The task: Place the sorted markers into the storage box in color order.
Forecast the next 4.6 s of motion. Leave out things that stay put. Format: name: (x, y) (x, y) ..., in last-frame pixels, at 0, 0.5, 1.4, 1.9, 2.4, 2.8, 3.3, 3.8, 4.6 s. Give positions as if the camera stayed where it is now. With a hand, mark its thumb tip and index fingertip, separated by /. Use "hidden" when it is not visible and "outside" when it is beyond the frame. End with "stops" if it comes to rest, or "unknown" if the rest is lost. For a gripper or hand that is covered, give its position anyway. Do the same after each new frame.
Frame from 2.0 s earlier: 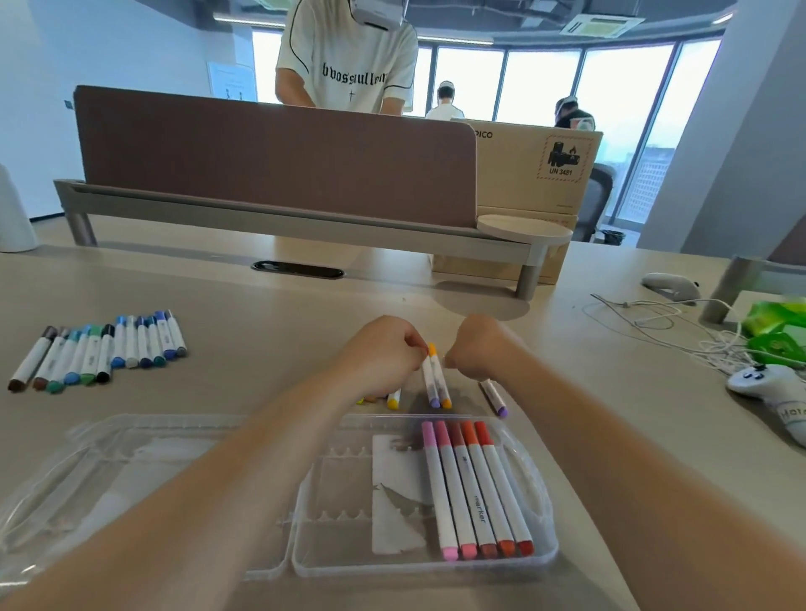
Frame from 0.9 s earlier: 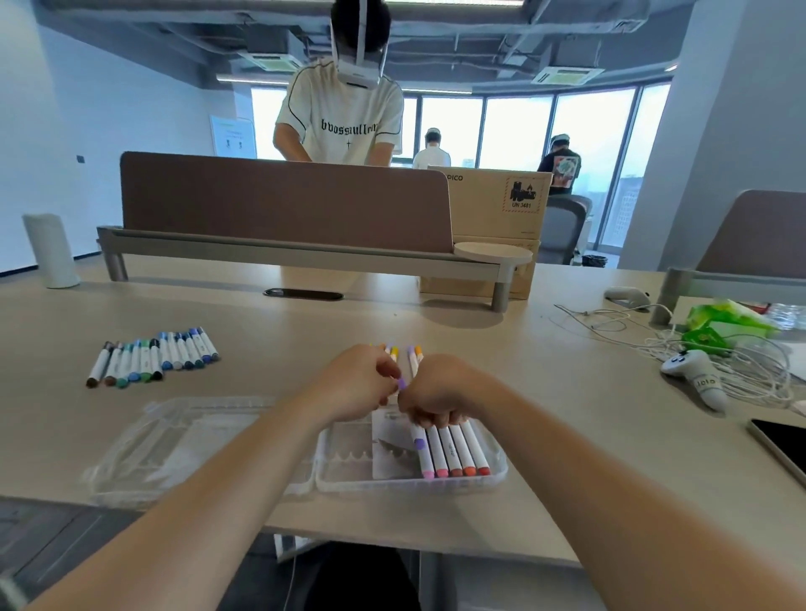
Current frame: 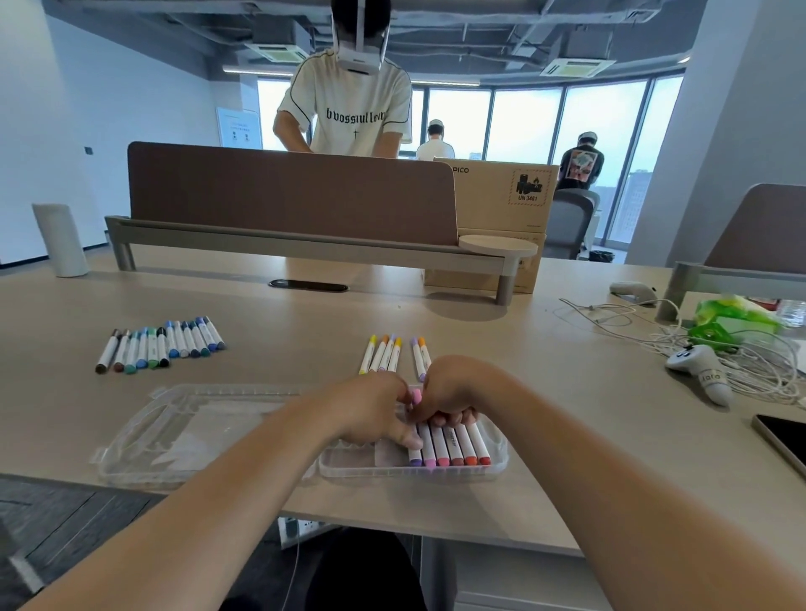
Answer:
light purple marker: (418, 359) (418, 359) (418, 359) (417, 367) (402, 391) (400, 433) (400, 439) stops
left hand: (424, 444)/(417, 399) (378, 353)/(387, 353) (384, 333)/(394, 340) (385, 334)/(390, 344) (378, 369)/(389, 375) (394, 402)/(403, 391) (409, 440)/(404, 394) (376, 356)/(382, 358) (369, 337)/(371, 346)
right hand: (414, 418)/(440, 418) (413, 377)/(428, 389) (422, 356)/(419, 353) (421, 358)/(425, 357) (412, 383)/(418, 393) (405, 408)/(422, 422) (401, 414)/(423, 417) (402, 377)/(417, 397) (391, 348)/(392, 352)

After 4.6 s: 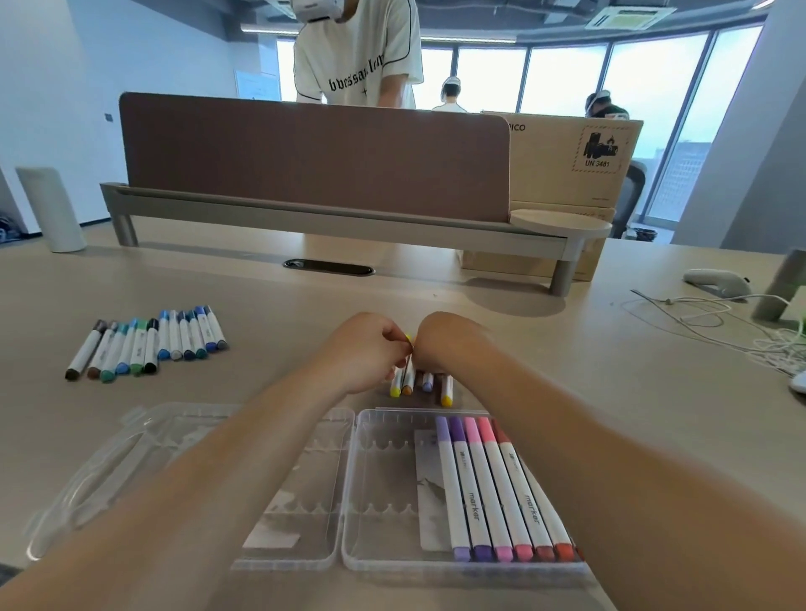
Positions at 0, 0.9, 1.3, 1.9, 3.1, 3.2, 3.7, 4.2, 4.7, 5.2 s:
pale lavender marker: (427, 375) (438, 494) (436, 493) stops
ochre brown marker: (409, 375) (409, 375) (409, 375) (409, 375) (427, 382) (425, 368) (420, 493) stops
orange marker: (501, 396) (501, 396) (501, 396) (501, 396) (501, 396) (501, 396) (501, 396) (501, 396) (501, 396) (496, 372)
left hand: (405, 343)/(408, 355) (404, 441)/(426, 414) (450, 495)/(438, 443) (449, 489)/(435, 427) (389, 352)/(401, 358) (392, 353)/(404, 356) (392, 444)/(420, 430) (423, 507)/(418, 465) (442, 389)/(444, 395) (460, 346)/(471, 358)
right hand: (431, 355)/(432, 361) (441, 463)/(466, 499) (445, 463)/(477, 486) (443, 464)/(479, 479) (424, 364)/(431, 379) (429, 363)/(435, 378) (424, 471)/(443, 500) (423, 475)/(462, 494) (464, 413)/(487, 428) (482, 363)/(503, 365)

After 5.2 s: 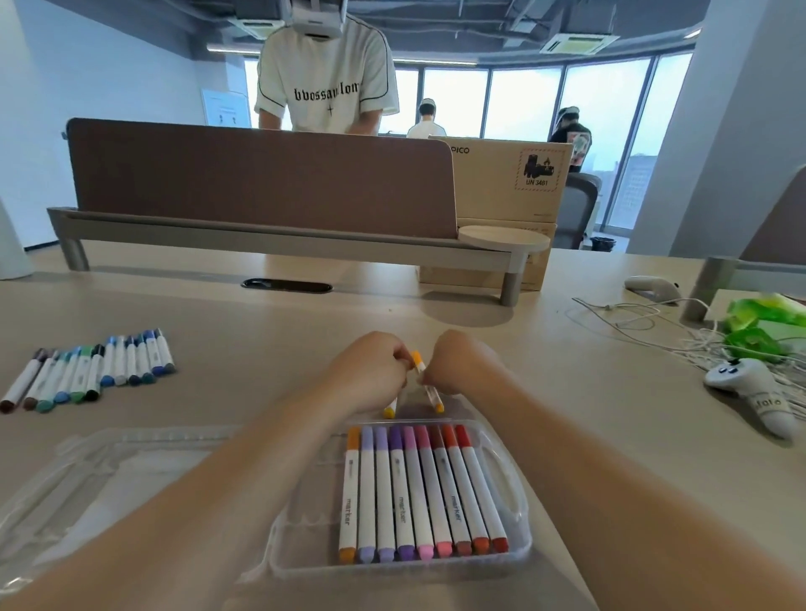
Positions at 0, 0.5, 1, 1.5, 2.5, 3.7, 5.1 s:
orange marker: (427, 382) (376, 416) (329, 497) (337, 504) (349, 491) stops
golden yellow marker: (392, 403) (392, 403) (392, 403) (392, 403) (392, 403) (318, 497) (332, 494)
left hand: (400, 358)/(412, 370) (353, 374)/(369, 372) (324, 451)/(342, 434) (346, 505)/(353, 449) (352, 380)/(372, 378) (307, 488)/(322, 457) (311, 382)/(318, 374)
right hand: (427, 374)/(444, 375) (385, 407)/(395, 426) (347, 468)/(363, 491) (342, 478)/(370, 487) (389, 388)/(411, 399) (327, 472)/(348, 496) (343, 388)/(350, 391)

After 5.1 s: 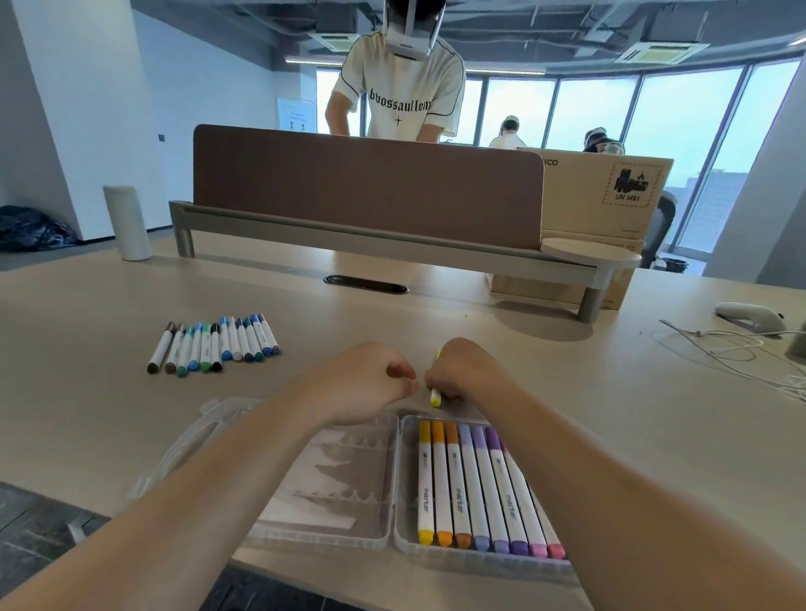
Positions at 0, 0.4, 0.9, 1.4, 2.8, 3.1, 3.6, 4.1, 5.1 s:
lemon yellow marker: (436, 382) (423, 413) (409, 473) (404, 472) (325, 421) stops
royal blue marker: (261, 335) (261, 335) (261, 335) (261, 335) (261, 335) (261, 335) (261, 335) (259, 330) (280, 408)
left hand: (419, 375)/(419, 369) (397, 398)/(406, 374) (400, 485)/(398, 475) (415, 503)/(402, 464) (201, 324)/(198, 344) (204, 304)/(215, 318) (199, 307)/(208, 319) (214, 312)/(220, 324) (274, 414)/(258, 424)
right hand: (433, 385)/(441, 389) (427, 416)/(442, 435) (410, 480)/(445, 505) (416, 477)/(428, 493) (268, 342)/(272, 342) (270, 329)/(270, 326) (266, 324)/(265, 329) (256, 331)/(264, 332) (277, 400)/(296, 408)

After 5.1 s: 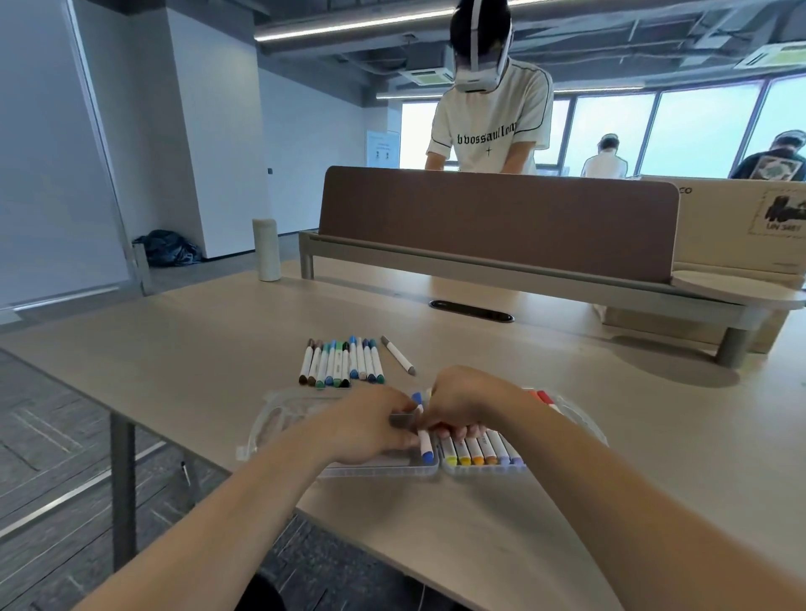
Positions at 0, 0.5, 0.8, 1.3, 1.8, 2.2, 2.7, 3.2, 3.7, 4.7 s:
navy blue marker: (368, 360) (368, 360) (368, 360) (368, 360) (368, 360) (368, 360) (367, 368) (382, 366) (411, 436) (414, 448)
left hand: (420, 435)/(408, 443) (437, 449)/(430, 423) (438, 450)/(432, 416) (393, 383)/(405, 372) (321, 331)/(337, 337) (320, 329)/(333, 335) (334, 330)/(344, 338) (358, 357)/(363, 353) (405, 413)/(415, 417) (342, 344)/(346, 354)
right hand: (420, 421)/(443, 432) (425, 423)/(449, 426) (423, 424)/(447, 427) (425, 408)/(439, 420) (374, 357)/(377, 358) (362, 353)/(366, 351) (374, 354)/(373, 356) (385, 367)/(389, 371) (409, 416)/(432, 430) (375, 373)/(384, 370)

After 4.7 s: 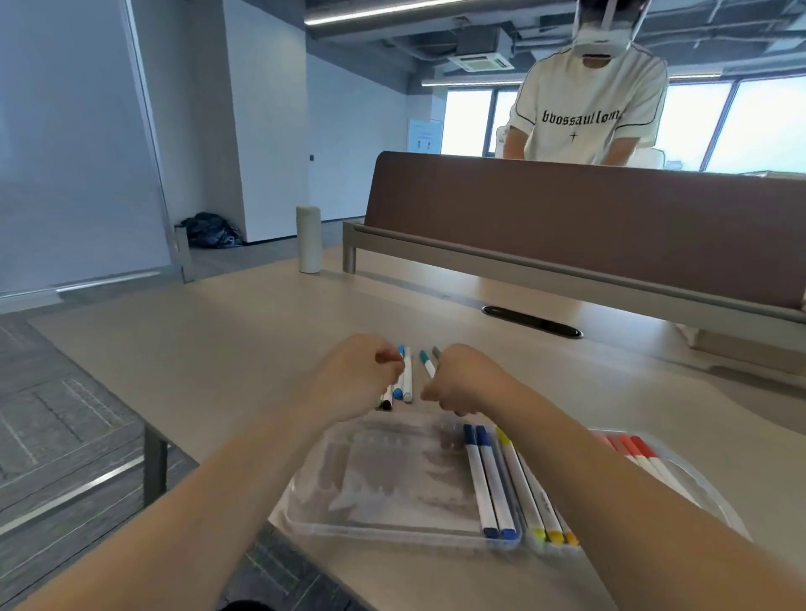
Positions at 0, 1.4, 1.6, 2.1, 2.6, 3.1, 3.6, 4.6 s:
cyan blue marker: (399, 374) (473, 469) (480, 490) (472, 487) (464, 495) stops
light blue marker: (373, 380) (373, 380) (373, 380) (373, 380) (373, 380) (373, 380) (366, 385) (451, 480)
left hand: (397, 361)/(400, 373) (441, 443)/(465, 409) (473, 467)/(467, 472) (490, 501)/(475, 483) (454, 438)/(446, 419) (342, 344)/(355, 352) (338, 346)/(345, 355) (438, 465)/(432, 468)
right hand: (430, 395)/(441, 392) (471, 457)/(489, 479) (472, 449)/(498, 488) (463, 465)/(486, 484) (452, 444)/(473, 460) (379, 373)/(378, 377) (374, 366)/(372, 370) (425, 457)/(471, 489)

